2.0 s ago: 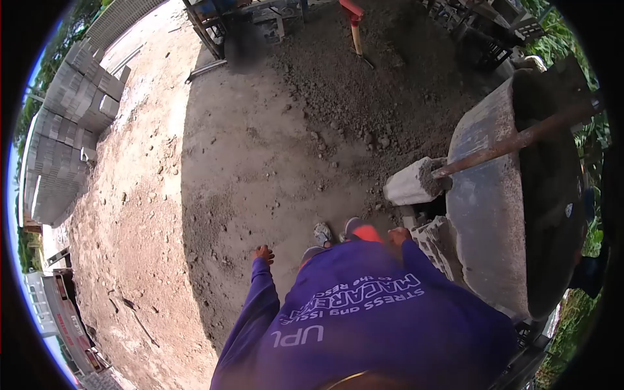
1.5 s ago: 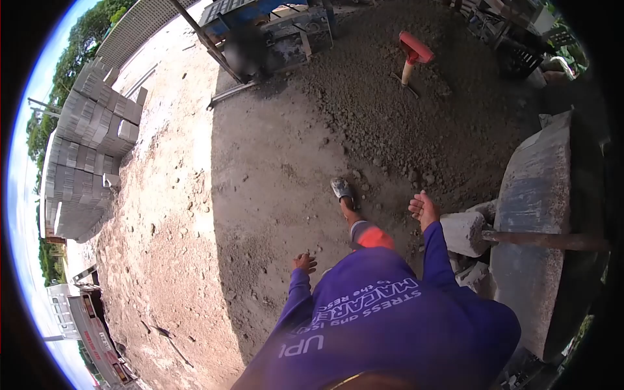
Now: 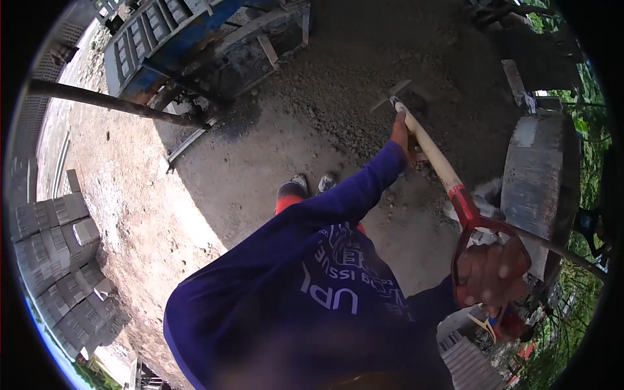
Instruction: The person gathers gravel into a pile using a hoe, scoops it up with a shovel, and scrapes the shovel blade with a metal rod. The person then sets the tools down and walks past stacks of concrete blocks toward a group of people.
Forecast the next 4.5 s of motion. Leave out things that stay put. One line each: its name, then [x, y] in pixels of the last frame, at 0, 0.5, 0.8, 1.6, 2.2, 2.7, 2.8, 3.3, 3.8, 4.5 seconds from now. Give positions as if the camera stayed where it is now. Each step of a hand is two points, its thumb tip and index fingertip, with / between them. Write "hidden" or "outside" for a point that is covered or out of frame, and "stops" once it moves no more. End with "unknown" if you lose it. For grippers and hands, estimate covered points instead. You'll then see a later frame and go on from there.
shovel with wooden shaft and red D-grip: [432, 154] [312, 160] [259, 123] [240, 105] [262, 153] [263, 133] [260, 119] [290, 131] [284, 127] [277, 141]
left hand: [403, 112]/[416, 127] [315, 119]/[312, 123] [271, 88]/[264, 89] [258, 71]/[250, 74] [272, 116]/[265, 121] [264, 93]/[259, 98] [263, 83]/[258, 88] [267, 82]/[257, 91] [263, 79]/[256, 89] [265, 98]/[259, 103]
right hand: [522, 284]/[507, 269] [385, 173]/[384, 175] [313, 126]/[315, 128] [287, 94]/[287, 97] [312, 161]/[310, 170] [291, 124]/[285, 130] [280, 100]/[275, 105] [285, 74]/[277, 81] [274, 84]/[265, 91] [283, 100]/[277, 105]

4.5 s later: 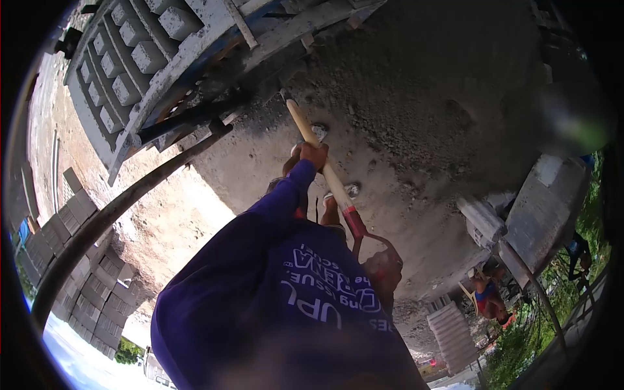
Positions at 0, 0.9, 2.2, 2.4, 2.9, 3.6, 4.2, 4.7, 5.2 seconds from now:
shovel with wooden shaft and red D-grip: [326, 169] [346, 197] [385, 240] [374, 252] [374, 249] [372, 251] [391, 270] [406, 275] [394, 265]
small heap of gravel lumps: hidden hidden hidden hidden hidden [382, 185] [398, 209] [410, 221] [399, 217]
left hand: [326, 147]/[315, 146] [340, 174]/[331, 174] [383, 219]/[371, 216] [366, 228]/[354, 221] [371, 224]/[358, 218] [368, 229]/[355, 221] [389, 254]/[378, 245] [401, 258]/[392, 255] [382, 242]/[375, 243]
right hand: [393, 258]/[385, 262] [399, 280]/[394, 282] [406, 294]/[401, 299] [400, 309]/[395, 312] [392, 303]/[388, 307] [385, 305]/[386, 309] [408, 328]/[404, 326] [418, 317]/[415, 316] [418, 304]/[416, 304]

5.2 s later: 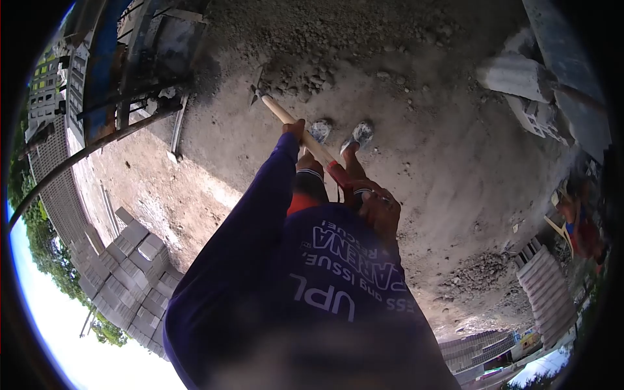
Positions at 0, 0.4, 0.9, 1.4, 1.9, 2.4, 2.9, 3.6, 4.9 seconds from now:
shovel with wooden shaft and red D-grip: [306, 138] [361, 163] [398, 161] [404, 139] [369, 124] [413, 163] [436, 187] [457, 146] [458, 166]
small heap of gravel lumps: [310, 80] [329, 88] [357, 82] [376, 81] [368, 85] [383, 95] [404, 107] [422, 109] [422, 109]
left hand: [306, 124]/[304, 132] [365, 147]/[356, 148] [391, 142]/[375, 145] [394, 125]/[382, 128] [362, 110]/[351, 114] [404, 147]/[394, 148] [430, 173]/[413, 168] [445, 136]/[436, 122] [451, 159]/[439, 146]
right hand: [376, 201]/[374, 203] [427, 263]/[419, 260] [465, 238]/[455, 229] [469, 213]/[464, 220] [441, 201]/[435, 205] [471, 252]/[465, 257] [477, 281]/[469, 284] [465, 235]/[459, 238] [470, 253]/[466, 255]

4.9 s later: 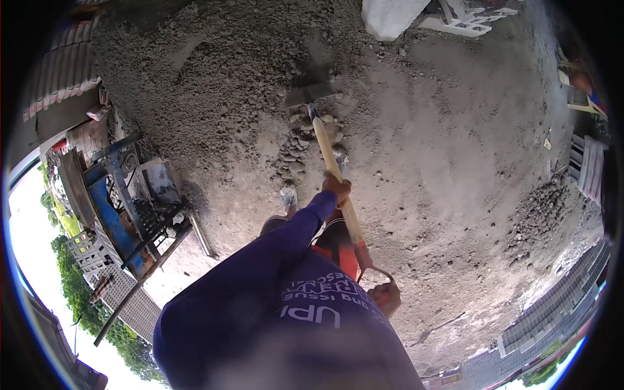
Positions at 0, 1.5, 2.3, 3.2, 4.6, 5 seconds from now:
shovel with wooden shaft and red D-grip: [339, 191] [292, 268] [313, 289] [293, 285] [304, 280] [302, 299]
small heap of gravel lumps: [297, 151] [258, 182] [275, 208] [300, 217] [290, 232] [275, 242]
left hand: [347, 178]/[330, 174] [307, 258]/[297, 238] [322, 270]/[309, 260] [299, 261]/[300, 261] [323, 264]/[322, 259] [321, 285]/[318, 284]
right hand: [395, 279]/[385, 286] [314, 348]/[304, 348] [344, 353]/[337, 354] [334, 336]/[332, 341] [304, 343]/[295, 342] [307, 367]/[305, 361]

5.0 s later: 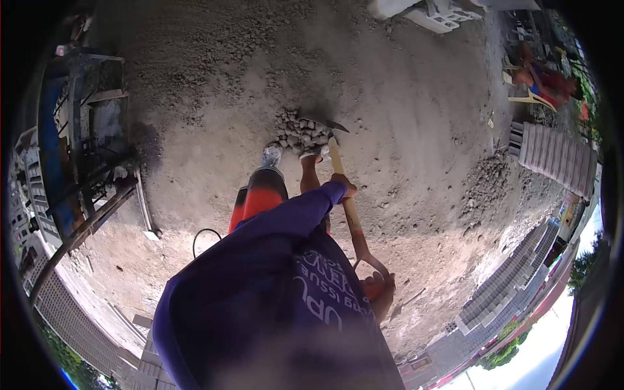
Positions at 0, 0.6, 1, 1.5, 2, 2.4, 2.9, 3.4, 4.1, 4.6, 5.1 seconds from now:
shovel with wooden shaft and red D-grip: [345, 193] [412, 158] [434, 164] [428, 187] [331, 151] [336, 167] [311, 253] [273, 322] [232, 335] [226, 346] [210, 349]
small heap of gravel lumps: [298, 132] [322, 139] [305, 128] [305, 128] [259, 112] [223, 142] [253, 280] [307, 336] [313, 336] [292, 344] [270, 357]
left hand: [350, 190]/[344, 192] [391, 136]/[384, 141] [413, 146]/[410, 148] [421, 180]/[421, 185] [318, 140]/[315, 145] [318, 154]/[317, 157] [294, 245]/[299, 243] [278, 317]/[280, 312] [265, 325]/[264, 319] [245, 335]/[250, 337] [227, 345]/[230, 341]
right hand: [394, 278]/[379, 278] [469, 235]/[477, 191] [485, 218]/[490, 210] [491, 224]/[491, 227] [397, 183]/[398, 185] [425, 187]/[425, 187] [396, 204]/[396, 200] [216, 292]/[216, 287] [183, 339]/[179, 335] [193, 348]/[190, 345] [170, 345]/[169, 341]

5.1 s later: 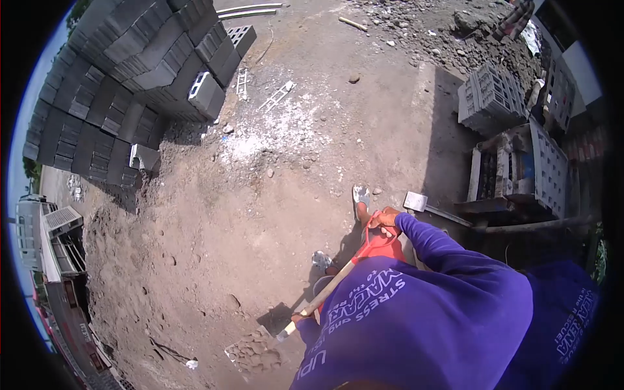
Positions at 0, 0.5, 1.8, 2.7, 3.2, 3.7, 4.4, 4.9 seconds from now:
shovel with wooden shaft and red D-grip: [322, 295] [348, 151] [460, 311] [506, 332] [507, 352] [500, 364] [497, 366] [499, 370]
small heap of gravel lumps: [254, 355] [270, 85] hidden hidden hidden hidden hidden hidden
left hand: [298, 305]/[299, 307] [321, 135]/[317, 142] [442, 281]/[439, 284] [501, 319]/[495, 319] [497, 346]/[493, 345] [492, 362]/[491, 358] [490, 364]/[489, 360] [491, 368]/[490, 362]
right hand: [372, 225]/[379, 227] [434, 186]/[431, 192] [479, 366]/[481, 362] [501, 366]/[499, 365] [513, 377]/[510, 376] [500, 382]/[500, 380] [493, 386]/[493, 385] outside

